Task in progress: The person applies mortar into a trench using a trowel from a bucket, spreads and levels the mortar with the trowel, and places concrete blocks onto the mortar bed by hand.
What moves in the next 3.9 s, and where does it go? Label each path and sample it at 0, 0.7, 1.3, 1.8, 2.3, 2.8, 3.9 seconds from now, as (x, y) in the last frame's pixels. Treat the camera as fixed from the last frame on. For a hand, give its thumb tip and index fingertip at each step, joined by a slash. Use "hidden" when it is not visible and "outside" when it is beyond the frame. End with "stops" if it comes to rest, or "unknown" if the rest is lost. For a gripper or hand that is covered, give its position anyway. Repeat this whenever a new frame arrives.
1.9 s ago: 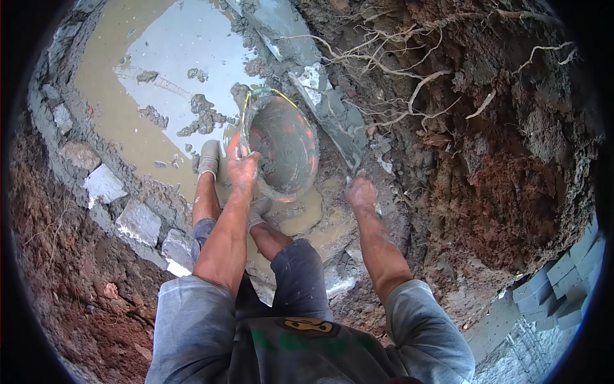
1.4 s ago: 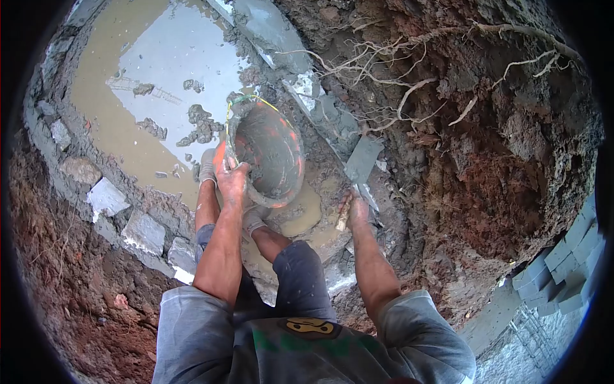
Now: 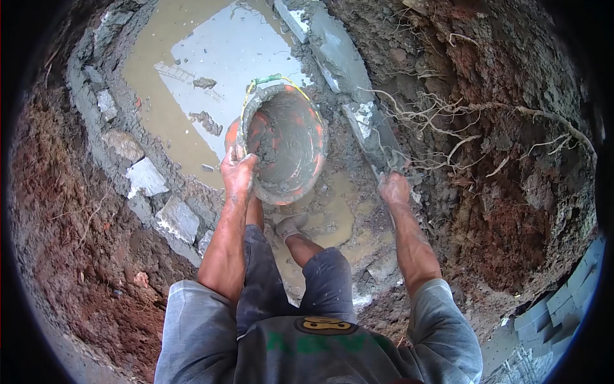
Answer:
steel trowel with wooden handle: (387, 165) (448, 291) hidden hidden hidden hidden hidden
right hand: (382, 174)/(387, 177) (430, 320)/(437, 309) unknown

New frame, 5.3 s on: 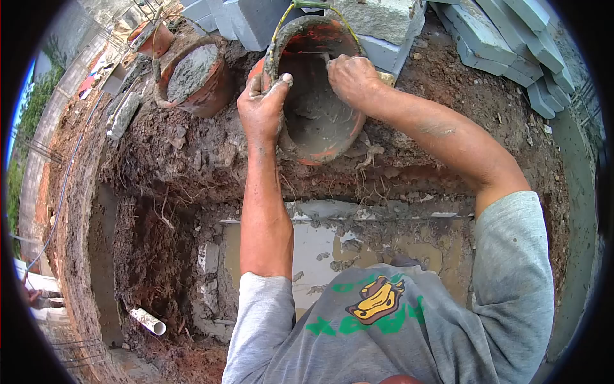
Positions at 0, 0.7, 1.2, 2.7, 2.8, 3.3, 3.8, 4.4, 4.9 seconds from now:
orange mortar bucket with yellow wire handle: (312, 90) (319, 92) (309, 88) (371, 268) (374, 264) (372, 262) (374, 261) (371, 259) (364, 264)
steel trowel with wooden handle: (328, 60) (326, 129) (301, 127) (404, 210) (400, 212) (404, 211) (414, 215) (407, 213) (399, 219)
left hand: (287, 76)/(279, 69) (289, 102)/(282, 83) (272, 112)/(264, 99) (366, 284)/(360, 285) (370, 279)/(364, 280) (368, 275)/(362, 277) (373, 271)/(362, 272) (368, 269)/(361, 269) (362, 275)/(350, 276)
right hand: (343, 79)/(344, 72) (338, 158)/(338, 154) (305, 149)/(308, 148) (414, 222)/(415, 216) (406, 219)/(407, 212) (411, 220)/(413, 215) (418, 219)/(423, 221) (413, 216)/(418, 217) (405, 221)/(411, 222)

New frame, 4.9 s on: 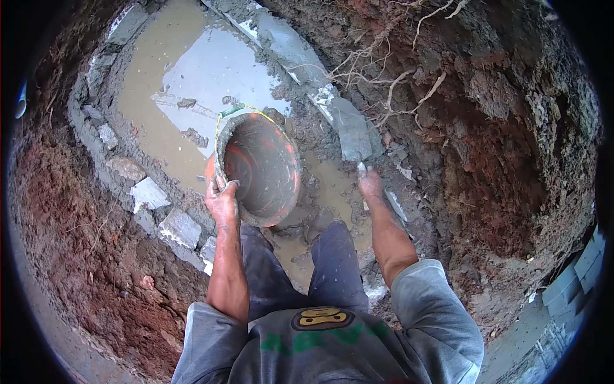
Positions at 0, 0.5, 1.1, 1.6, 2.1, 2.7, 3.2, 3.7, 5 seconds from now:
orange mortar bucket with yellow wire handle: (255, 168) (246, 163) (174, 14) hidden hidden hidden hidden hidden hidden
steel trowel with wooden handle: (359, 156) (388, 221) (393, 227) (411, 258) (383, 243) (391, 234) (385, 227) (304, 226) outside
left hand: (235, 184)/(220, 167) (204, 180)/(191, 158) unknown
right hand: (362, 168)/(366, 176) (383, 239)/(394, 241) (386, 248)/(400, 247) (400, 269)/(405, 269) (371, 257)/(380, 256) (395, 224)/(391, 237) (372, 241)/(363, 252) (290, 224)/(283, 230) (359, 346)/(356, 341)

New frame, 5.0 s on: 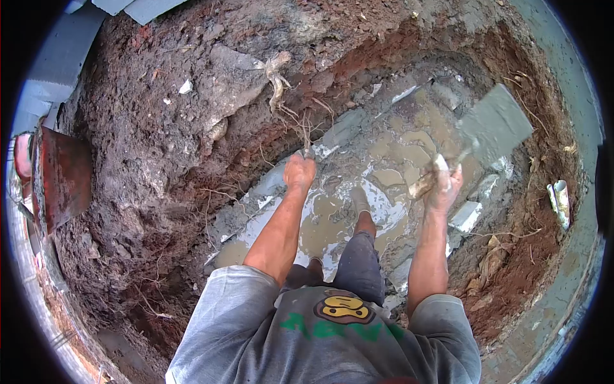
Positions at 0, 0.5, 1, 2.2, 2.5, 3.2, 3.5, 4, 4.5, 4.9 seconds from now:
steel trowel with wooden handle: (475, 144) (352, 175) hidden (387, 196) (387, 224) (415, 202) (280, 104) (100, 79) (137, 51) (151, 209)
left hand: (307, 155)/(301, 160) (292, 162)/(290, 164) (307, 190)/(299, 192) (281, 195)/(274, 194) (311, 199)/(305, 193) (248, 257)/(243, 251) (226, 269)/(227, 268) (241, 300)/(245, 299) (281, 306)/(286, 306) (268, 309)/(271, 308)
right hand: (438, 158)/(440, 158) (361, 198)/(364, 194) (340, 216)/(343, 207) (375, 217)/(377, 220) (378, 243)/(384, 244) (393, 223)/(400, 225) (286, 178)/(300, 157) (114, 86)/(117, 59) (152, 47)/(154, 26) (174, 232)/(178, 217)

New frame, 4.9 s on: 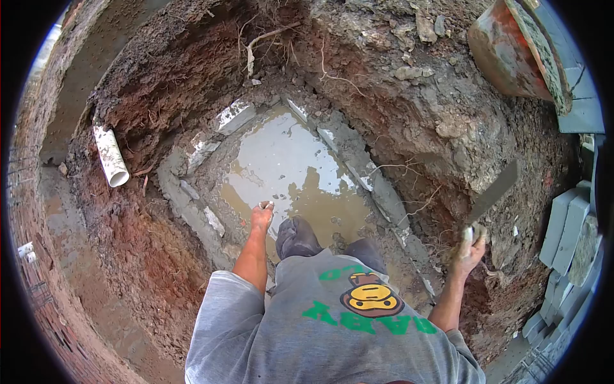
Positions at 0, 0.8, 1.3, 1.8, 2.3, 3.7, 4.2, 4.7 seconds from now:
steel trowel with wooden handle: (484, 206) (322, 118) (315, 106) (296, 111) (264, 91) (294, 106) (306, 126) (525, 145)
left hand: (271, 203)/(267, 203) (248, 207)/(248, 207) (250, 198)/(251, 200) (249, 192)/(249, 194) (242, 214)/(244, 216) (248, 204)/(249, 206) (232, 182)/(235, 184) (289, 82)/(294, 81)
right hand: (468, 229)/(469, 224) (326, 125)/(335, 127) (320, 111)/(330, 112) (302, 116)/(312, 115) (273, 93)/(279, 93) (301, 114)/(308, 114) (311, 134)/(326, 131) (512, 199)/(520, 196)

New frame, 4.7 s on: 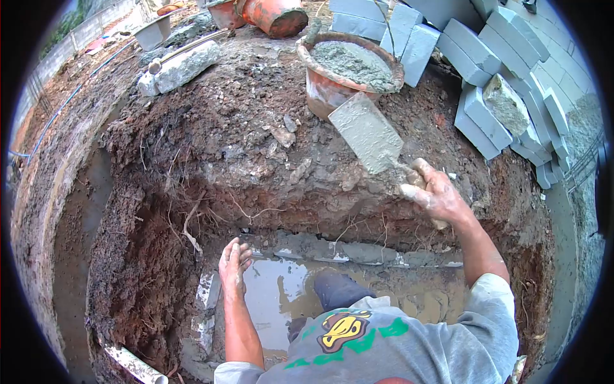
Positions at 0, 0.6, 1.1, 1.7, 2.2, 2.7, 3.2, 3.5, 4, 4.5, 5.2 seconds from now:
steel trowel with wooden handle: (386, 154) (402, 77) (376, 66) (382, 45) (245, 201) (237, 269) (214, 239) (226, 239) (235, 245) (219, 265) (241, 248)
left hand: (235, 245)/(237, 240) (346, 77)/(350, 80) (346, 80)/(342, 80) (245, 167)/(250, 173) (215, 289)/(225, 290) (218, 327)/(223, 330) (244, 331)/(250, 333) (234, 325)/(240, 326) (228, 316)/(233, 319) (226, 322)/(231, 324) (223, 318)/(225, 320)
right hand: (405, 190)/(412, 177) (409, 81)/(407, 77) (367, 64)/(373, 69) (396, 48)/(395, 56) (258, 214)/(268, 207) (243, 274)/(248, 272) (228, 239)/(224, 235) (236, 250)/(237, 242) (238, 247)/(245, 250) (222, 266)/(228, 268) (247, 254)/(252, 254)

